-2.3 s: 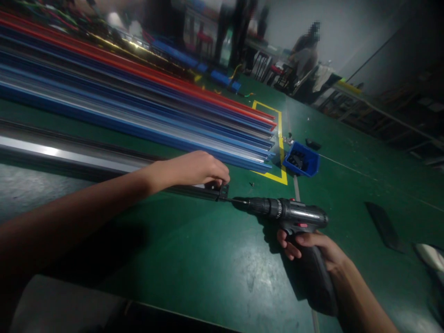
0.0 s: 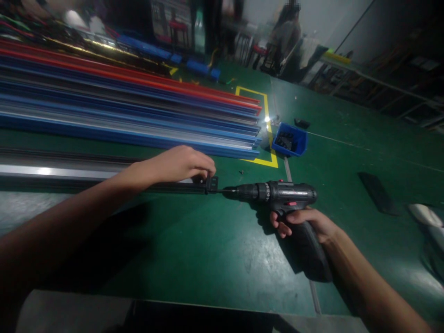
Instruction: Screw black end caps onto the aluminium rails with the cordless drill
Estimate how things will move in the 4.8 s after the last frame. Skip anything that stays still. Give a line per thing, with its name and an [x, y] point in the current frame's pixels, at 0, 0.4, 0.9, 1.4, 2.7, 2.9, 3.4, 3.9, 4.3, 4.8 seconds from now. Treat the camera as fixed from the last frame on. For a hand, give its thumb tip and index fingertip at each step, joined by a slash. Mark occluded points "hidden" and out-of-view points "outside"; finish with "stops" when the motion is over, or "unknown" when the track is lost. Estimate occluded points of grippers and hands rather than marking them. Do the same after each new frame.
left hand: [208, 173]/[208, 182] [207, 174]/[217, 174] [209, 178]/[215, 180] [208, 174]/[209, 181] stops

